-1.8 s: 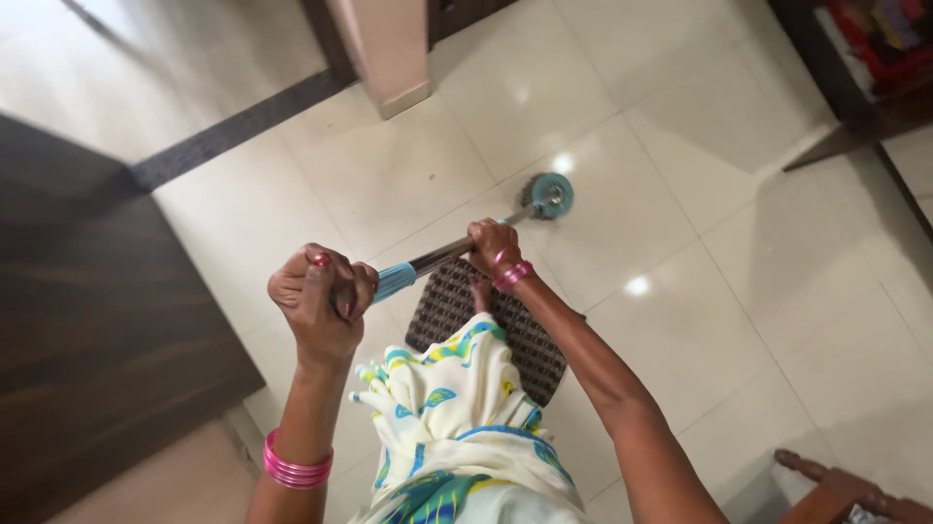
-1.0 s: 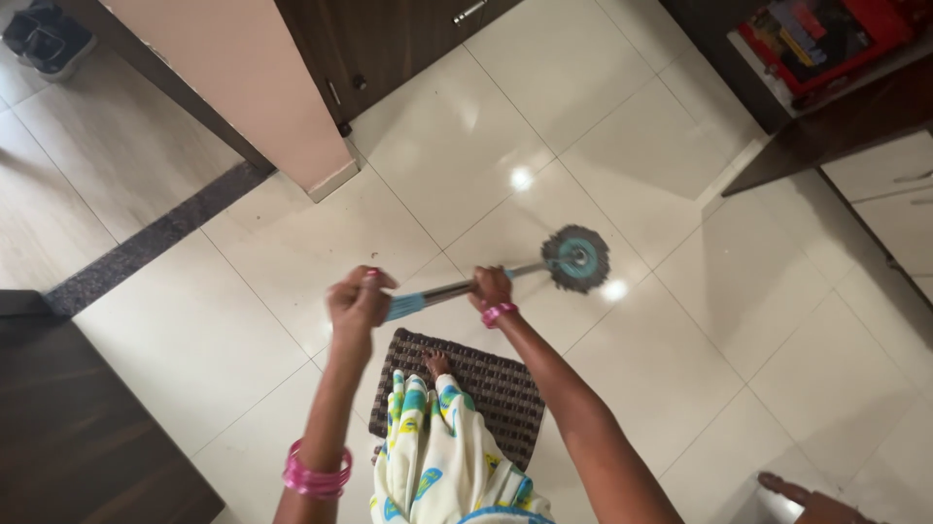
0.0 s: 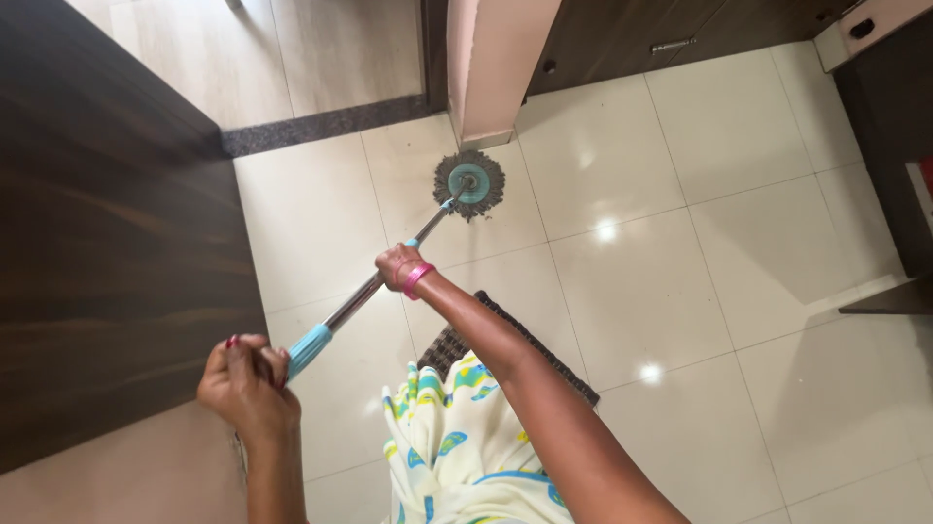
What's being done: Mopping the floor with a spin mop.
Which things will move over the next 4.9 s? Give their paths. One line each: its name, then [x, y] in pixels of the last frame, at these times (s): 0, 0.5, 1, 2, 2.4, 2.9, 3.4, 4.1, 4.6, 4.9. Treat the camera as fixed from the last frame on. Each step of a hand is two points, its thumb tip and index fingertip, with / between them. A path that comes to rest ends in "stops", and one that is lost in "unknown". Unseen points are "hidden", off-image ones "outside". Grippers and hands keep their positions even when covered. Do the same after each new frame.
spin mop with teal head: [468, 183] [596, 217] [714, 274] [566, 110] [471, 187] [528, 180] [712, 257] [702, 320] [525, 174] [524, 166]
left hand: [229, 335]/[259, 348] [426, 284]/[437, 298] [585, 220]/[591, 241] [456, 265]/[470, 268] [264, 362]/[284, 362] [320, 313]/[335, 319] [539, 282]/[547, 295] [545, 239]/[551, 251] [226, 33]/[239, 52] [231, 2]/[242, 32]
right hand: [386, 277]/[395, 278] [505, 279]/[511, 282] [613, 283]/[614, 285] [507, 230]/[510, 223] [395, 285]/[397, 281] [437, 278]/[440, 276] [587, 311]/[589, 310] [583, 302]/[577, 302] [388, 178]/[392, 187] [394, 171]/[394, 168]

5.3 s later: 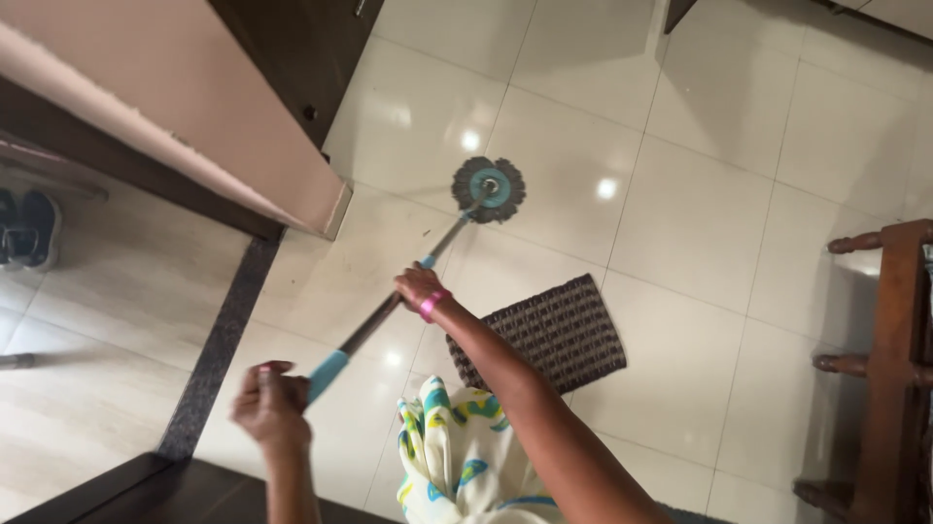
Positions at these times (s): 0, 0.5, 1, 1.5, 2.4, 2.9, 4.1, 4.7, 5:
spin mop with teal head: [488, 189] [681, 177] [807, 374] [742, 313] [497, 231] [646, 282] [576, 306] [532, 282] [639, 272]
left hand: [269, 363]/[283, 367] [534, 279]/[542, 288] [656, 323]/[657, 336] [554, 284]/[563, 295] [176, 253]/[194, 270] [404, 298]/[412, 309] [322, 246]/[329, 258] [271, 246]/[284, 262] [420, 260]/[428, 273]
right hand: [408, 296]/[406, 295] [574, 276]/[571, 267] [651, 374]/[654, 376] [587, 322]/[594, 327] [363, 267]/[371, 267] [499, 318]/[501, 311] [434, 292]/[439, 297] [418, 281]/[422, 280] [500, 288]/[504, 284]

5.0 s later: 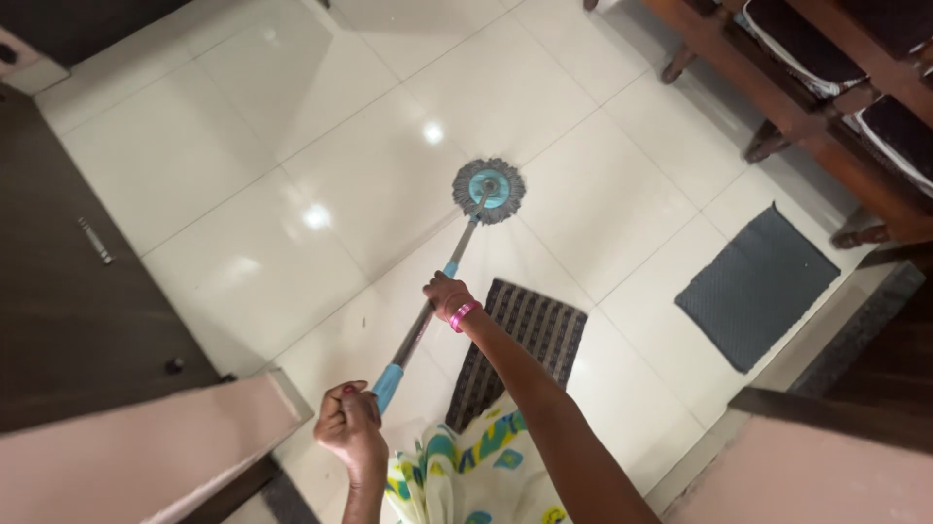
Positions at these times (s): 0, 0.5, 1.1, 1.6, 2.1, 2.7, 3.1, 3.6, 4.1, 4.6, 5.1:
spin mop with teal head: [488, 191] [652, 110] [717, 192] [749, 357] [795, 464] outside [908, 478] outside outside outside [890, 398]
left hand: [346, 387]/[363, 387] [513, 249]/[524, 251] [533, 208]/[541, 218] [598, 282]/[603, 290] [831, 397]/[824, 404] outside outside outside outside outside [782, 475]/[792, 489]
right hand: [433, 306]/[432, 301] [570, 233]/[565, 226] [567, 256]/[584, 248] [602, 336]/[610, 339] [701, 404]/[703, 403] outside outside outside outside outside outside

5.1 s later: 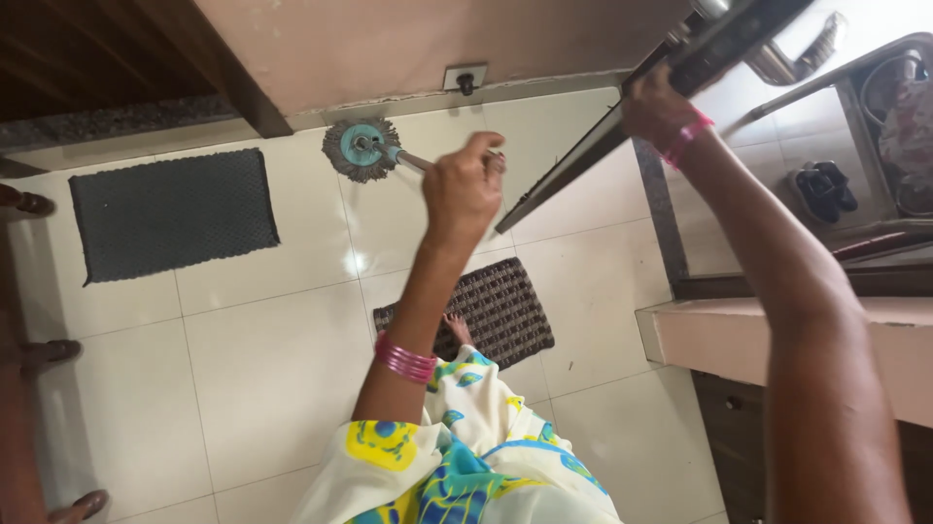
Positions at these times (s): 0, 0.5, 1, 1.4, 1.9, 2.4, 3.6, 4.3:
spin mop with teal head: [362, 147] [379, 158] [360, 164] [314, 172] [314, 137] [461, 84] [625, 19] [571, 230]
dark wooden door with silver lever handle: [641, 109] [749, 127] [687, 141] stops
left hand: [500, 154]/[500, 141] [524, 196]/[519, 191] [486, 205]/[486, 202] [289, 291]/[277, 274] [108, 353]/[112, 343] [248, 231]/[256, 226] [526, 6]/[527, 9] [419, 196]/[421, 205]
right hand: [651, 110]/[648, 102] [734, 203]/[730, 194] [644, 224]/[638, 220] [317, 263]/[314, 224] [249, 282]/[249, 281] [351, 212]/[353, 213] [526, 82]/[547, 92] [444, 229]/[464, 249]

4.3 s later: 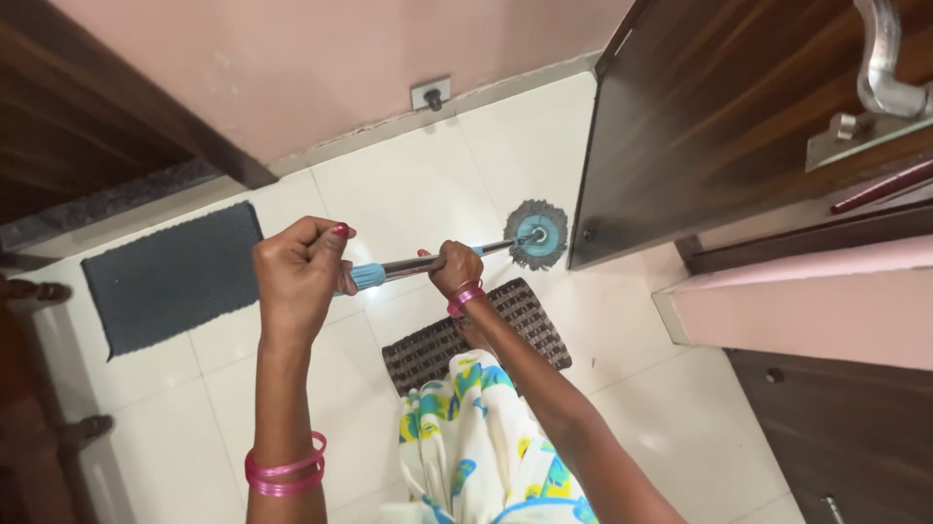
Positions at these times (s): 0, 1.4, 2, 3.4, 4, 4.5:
spin mop with teal head: [536, 234] [531, 60] [323, 266] [465, 250] [236, 391] outside
left hand: [346, 232]/[352, 240] [436, 178]/[444, 183] [225, 521]/[238, 511] [313, 309]/[342, 314] outside outside
right hand: [420, 254]/[444, 270] [486, 182]/[494, 175] [319, 370]/[327, 361] [421, 277]/[430, 276] [308, 432]/[310, 433] outside

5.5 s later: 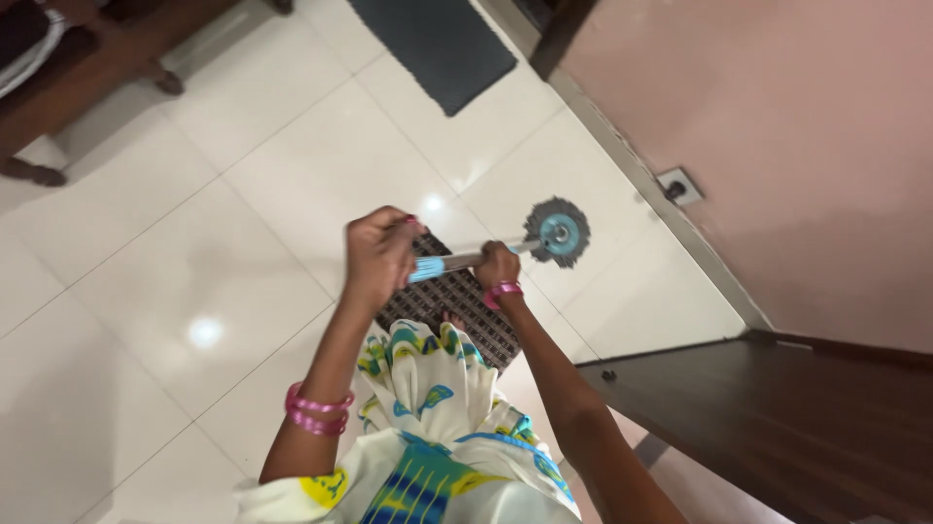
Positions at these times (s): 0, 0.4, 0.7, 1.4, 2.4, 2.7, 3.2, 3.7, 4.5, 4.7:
spin mop with teal head: [557, 233] [629, 318] [584, 277] [440, 265] [595, 304] [557, 276] [631, 363] [634, 367] [665, 311] [695, 269]
dark wooden door with silver lever handle: [795, 429] [795, 429] [795, 429] [795, 429] [795, 429] [795, 429] outside [874, 465] [860, 323] outside
left hand: [409, 220]/[422, 232] [568, 210]/[567, 221] [499, 213]/[508, 220] [159, 281]/[183, 306] [516, 267]/[524, 273] [590, 245]/[594, 248] [860, 419]/[856, 419] [876, 379]/[880, 382] [891, 206]/[885, 217] outside
right hand: [478, 254]/[481, 251] [554, 278]/[559, 284] [509, 253]/[508, 255] [360, 269]/[363, 272] [479, 278]/[495, 279] [474, 242]/[487, 233] outside outside [931, 300]/outside [918, 239]/outside

